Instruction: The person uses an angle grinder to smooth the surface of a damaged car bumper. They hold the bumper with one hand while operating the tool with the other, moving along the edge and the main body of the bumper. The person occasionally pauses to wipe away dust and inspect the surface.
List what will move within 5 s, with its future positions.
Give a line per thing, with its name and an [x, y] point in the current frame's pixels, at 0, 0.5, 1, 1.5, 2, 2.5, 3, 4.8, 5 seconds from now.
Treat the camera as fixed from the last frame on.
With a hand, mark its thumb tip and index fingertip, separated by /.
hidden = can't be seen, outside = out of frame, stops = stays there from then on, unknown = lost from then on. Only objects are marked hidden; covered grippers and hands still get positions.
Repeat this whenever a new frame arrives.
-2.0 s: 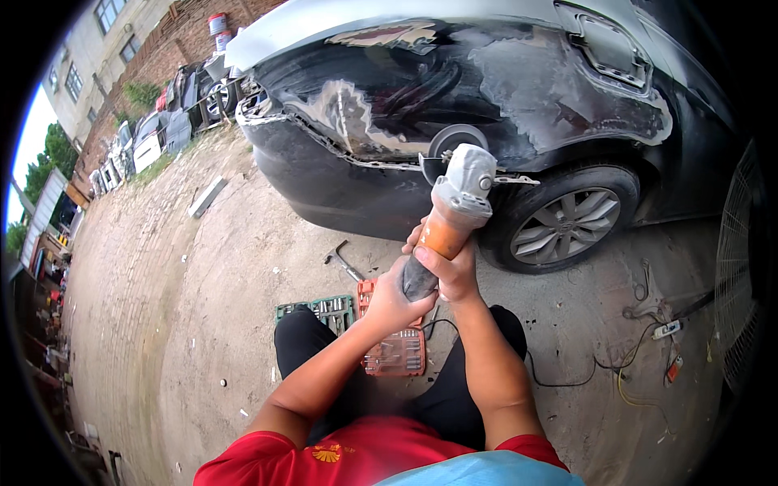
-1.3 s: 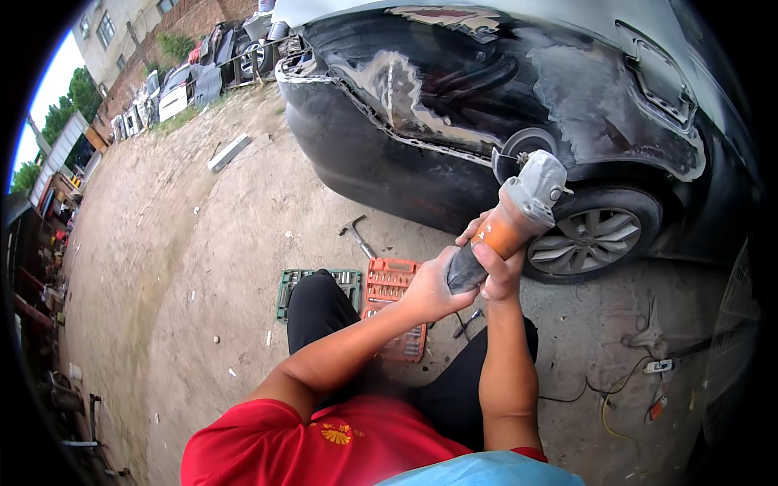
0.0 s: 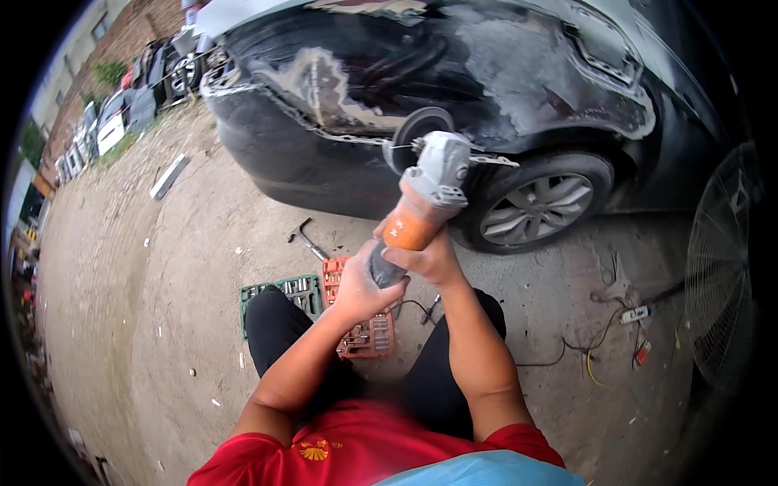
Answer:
orange and grey angle grinder: [416, 216] [401, 205] [427, 201] [429, 198] [452, 201] [477, 201] [500, 205] [504, 220] [497, 218]
left hand: [405, 279]/[391, 249] [411, 266]/[393, 242] [427, 263]/[404, 231] [422, 261]/[402, 228] [439, 267]/[415, 224] [454, 262]/[440, 222] [464, 260]/[453, 234] [465, 282]/[446, 244] [461, 280]/[443, 247]
right hand: [384, 256]/[388, 227] [385, 245]/[391, 221] [410, 241]/[417, 216] [426, 243]/[435, 225] [443, 245]/[450, 227] [463, 237]/[467, 218] [484, 227]/[486, 210] [484, 243]/[485, 206] [474, 242]/[476, 206]

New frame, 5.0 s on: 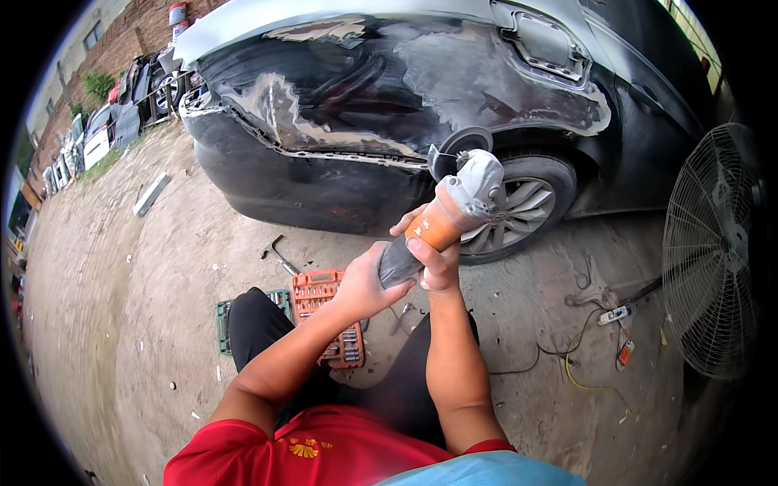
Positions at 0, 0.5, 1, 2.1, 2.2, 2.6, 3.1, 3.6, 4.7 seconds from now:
orange and grey angle grinder: [440, 221] [449, 212] [396, 116] [343, 87] [344, 88] [348, 87] [346, 86] [353, 82] [374, 82]
left hand: [410, 283]/[392, 253] [420, 274]/[416, 236] [392, 221]/[395, 196] [350, 171]/[375, 159] [350, 172]/[377, 160] [351, 171]/[379, 159] [346, 165]/[383, 153] [346, 163]/[393, 146] [367, 164]/[402, 145]
right hand: [414, 243]/[417, 211] [407, 230]/[430, 192] [362, 144]/[380, 126] [319, 100]/[337, 105] [320, 101]/[338, 106] [324, 99]/[342, 105] [325, 90]/[346, 98] [340, 79]/[356, 88] [359, 79]/[371, 87]

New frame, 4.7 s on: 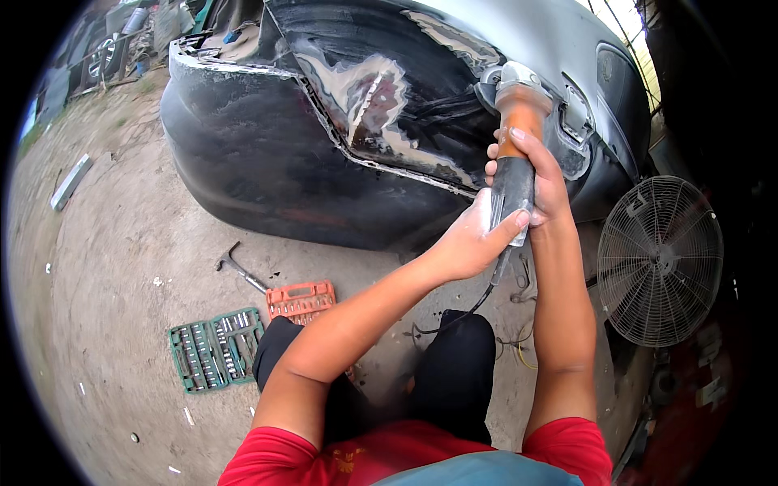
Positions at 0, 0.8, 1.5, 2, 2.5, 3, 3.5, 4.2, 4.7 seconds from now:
orange and grey angle grinder: [520, 136] [472, 114] [471, 113] [484, 117] [500, 125] [482, 120] [448, 105] [412, 101] [352, 88]
left hand: [523, 214]/[515, 192] [505, 208]/[480, 176] [503, 204]/[485, 178] [516, 210]/[501, 188] [524, 214]/[510, 189] [499, 208]/[485, 189] [468, 193]/[456, 185] [428, 200]/[416, 192] [346, 190]/[344, 191]
right hand: [512, 127]/[495, 129] [463, 102]/[449, 118] [469, 97]/[448, 107] [480, 107]/[462, 121] [496, 117]/[476, 128] [469, 120]/[456, 125] [434, 105]/[421, 113] [391, 107]/[379, 113] [321, 92]/[318, 105]

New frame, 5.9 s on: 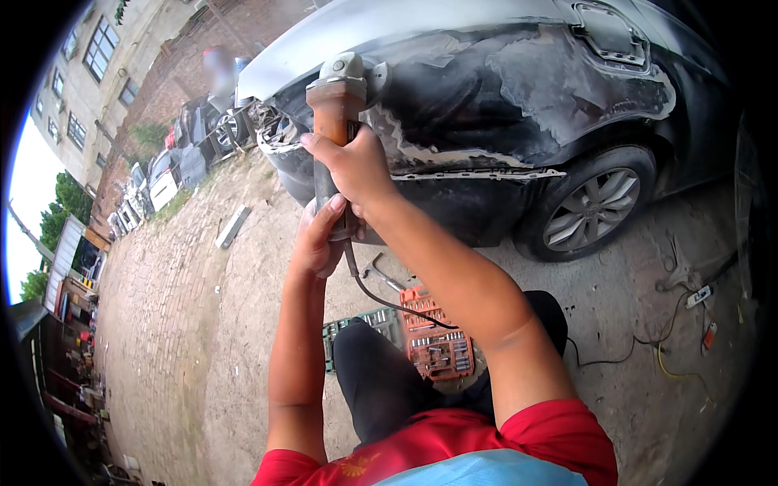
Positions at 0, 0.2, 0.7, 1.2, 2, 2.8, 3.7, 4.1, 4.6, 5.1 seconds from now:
orange and grey angle grinder: [333, 128] [329, 130] [380, 122] [400, 115] [412, 125] [339, 135] [395, 122] [507, 111] [561, 113] [563, 100]
left hand: [332, 201]/[356, 207] [333, 201]/[354, 203] [392, 198]/[402, 202] [418, 193]/[424, 196] [427, 197]/[431, 193] [353, 205]/[367, 204] [411, 198]/[416, 197] [512, 187]/[504, 178] [575, 185]/[555, 177] [587, 172]/[570, 169]
right hand: [308, 141]/[325, 142] [306, 143]/[324, 146] [362, 127]/[370, 132] [387, 122]/[394, 127] [388, 133]/[397, 130] [315, 149]/[330, 152] [374, 133]/[383, 132] [490, 109]/[486, 114] [553, 110]/[540, 113] [556, 97]/[543, 106]

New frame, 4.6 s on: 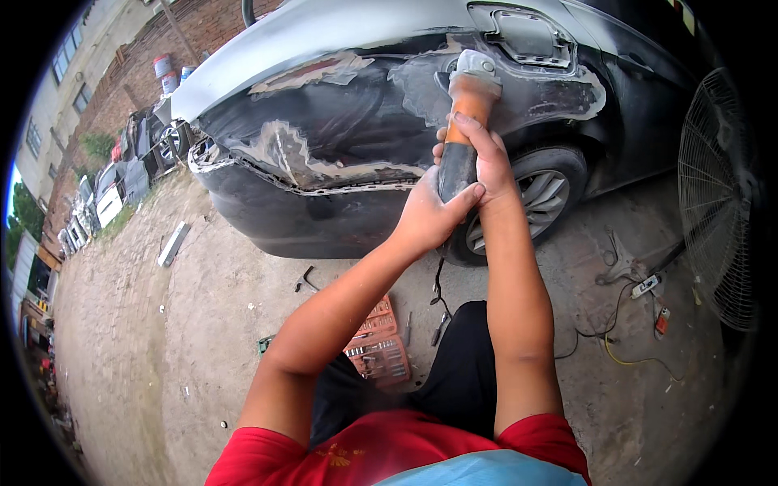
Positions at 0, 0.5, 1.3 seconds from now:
left hand: [481, 187]/[464, 181] [492, 173]/[479, 172] [492, 177]/[480, 173]

